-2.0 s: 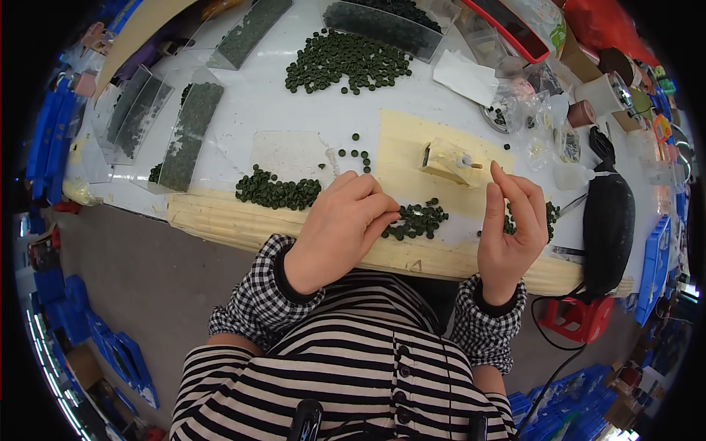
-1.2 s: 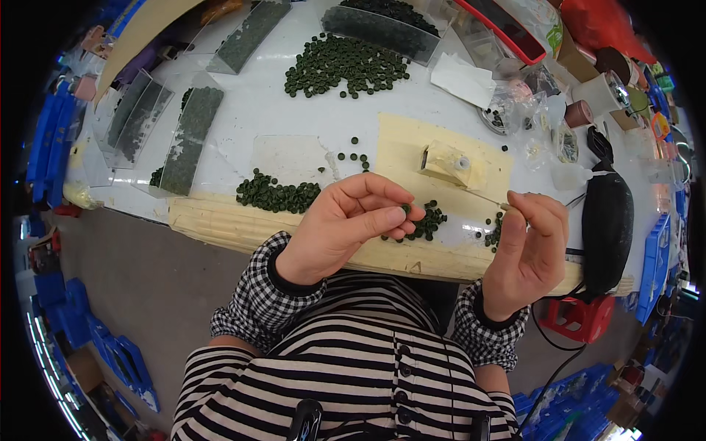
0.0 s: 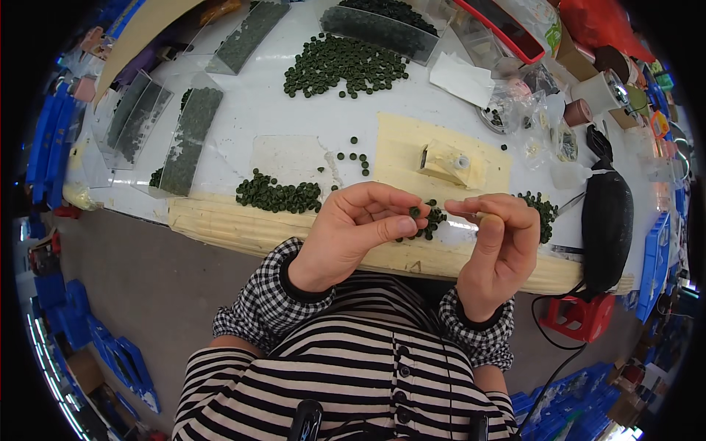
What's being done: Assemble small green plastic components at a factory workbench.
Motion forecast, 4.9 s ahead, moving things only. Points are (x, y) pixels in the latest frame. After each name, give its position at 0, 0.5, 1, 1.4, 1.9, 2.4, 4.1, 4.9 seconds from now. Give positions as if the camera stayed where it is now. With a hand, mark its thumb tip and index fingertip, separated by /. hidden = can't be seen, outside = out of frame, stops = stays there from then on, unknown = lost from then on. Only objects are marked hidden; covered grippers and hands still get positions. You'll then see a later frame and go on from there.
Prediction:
thin needle applicator with tan handle: (466, 216) (470, 163) stops
left hand: (404, 222)/(414, 199) (396, 214)/(390, 159) (397, 217)/(390, 158) (397, 223)/(401, 193) (397, 227)/(410, 211) (397, 228)/(410, 214) (399, 229)/(412, 214) (356, 175)/(361, 160)
right hand: (484, 212)/(483, 204) (475, 167)/(482, 156) (417, 235)/(422, 208) (412, 240)/(417, 213) (412, 240)/(417, 215) (413, 241)/(414, 219) unknown

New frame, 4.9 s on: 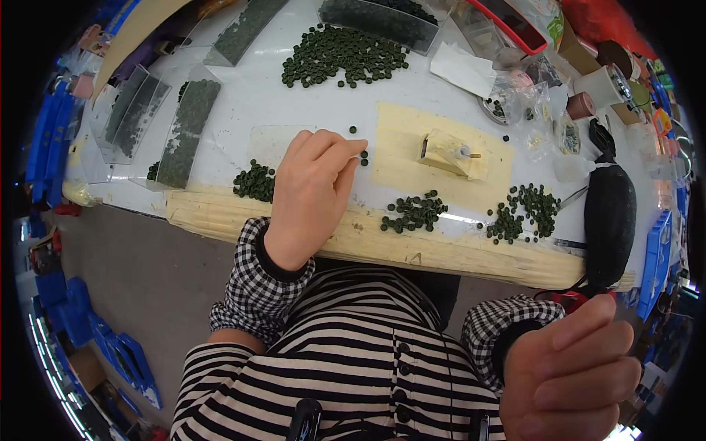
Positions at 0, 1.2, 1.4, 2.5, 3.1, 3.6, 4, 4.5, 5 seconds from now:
thin needle applicator with tan handle: (473, 155) (473, 155) (475, 153) (454, 202) (483, 150) (476, 152) stops
small green plastic disc: hidden (397, 177) (405, 183) (420, 205) (412, 193) (406, 189) (409, 195) (412, 201) (412, 205)
left hand: (355, 165)/(361, 150) (378, 177)/(401, 164) (386, 181)/(408, 169) (401, 193)/(428, 196) (396, 190)/(414, 181) (395, 198)/(406, 173) (396, 205)/(401, 183) (398, 210)/(406, 191) (396, 215)/(407, 197)
right hand: outside/(526, 428) (486, 167)/(495, 153) (480, 162)/(486, 149) (475, 199)/(468, 191) (492, 149)/(500, 149) (435, 211)/(442, 185) (416, 224)/(419, 193) (416, 231)/(420, 200) (412, 231)/(414, 203)

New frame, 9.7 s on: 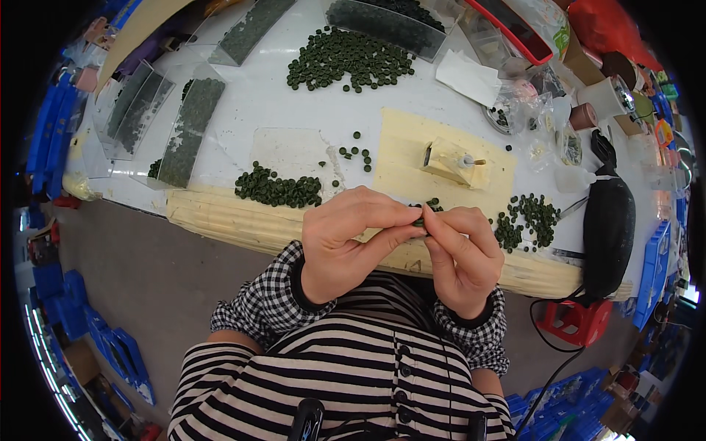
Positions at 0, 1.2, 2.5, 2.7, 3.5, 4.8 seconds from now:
left hand: (412, 231)/(413, 211) (405, 218)/(408, 204) stops

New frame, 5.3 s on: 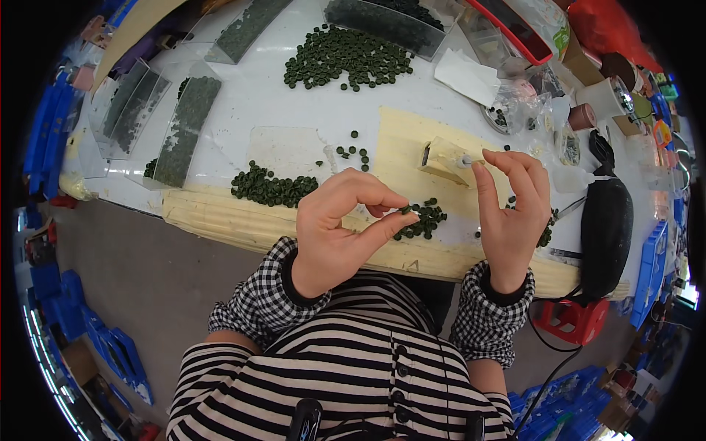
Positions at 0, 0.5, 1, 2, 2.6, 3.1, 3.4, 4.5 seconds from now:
thin needle applicator with tan handle: (478, 162) (460, 207) (442, 212) (443, 210) (477, 164) stops
left hand: (402, 220)/(398, 203) (404, 221)/(399, 204) (407, 223)/(400, 207) (406, 221)/(401, 207) (396, 212)/(407, 182) (400, 216)/(397, 188) (399, 223)/(405, 201) (400, 228)/(411, 215)
right hand: (481, 169)/(492, 156) (474, 204)/(480, 198) (442, 208)/(454, 202) (445, 206)/(457, 201) (486, 169)/(493, 162) (464, 208)/(472, 188) (424, 235)/(429, 210) (417, 239)/(420, 217)

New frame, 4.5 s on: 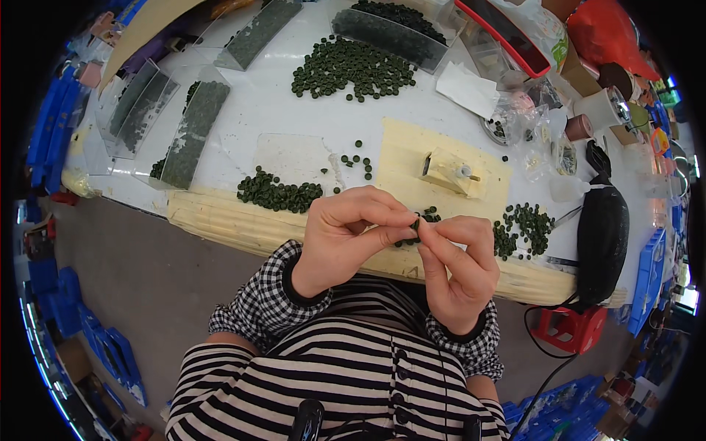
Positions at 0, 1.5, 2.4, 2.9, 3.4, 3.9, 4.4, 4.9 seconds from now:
thin needle applicator with tan handle: (473, 176) (473, 176) (473, 176) (473, 174) (466, 219) (447, 222) (466, 213) (472, 173)
small green plastic disc: (415, 225) (416, 221) (352, 172) stops
small green plastic disc: hidden hidden (383, 242) (388, 195) (407, 212) stops
left hand: (401, 234)/(411, 221) (402, 227)/(410, 212) (378, 239)/(386, 228) (370, 190)/(393, 180) (390, 206)/(418, 199) (396, 211)/(423, 205) (394, 214)/(420, 199) (399, 226)/(405, 204)
right hand: (417, 245)/(420, 224) (424, 241)/(425, 219) (485, 214)/(487, 191) (475, 185)/(482, 167) (468, 221)/(478, 208) (454, 220)/(457, 212) (481, 212)/(481, 204) (476, 179)/(484, 167)

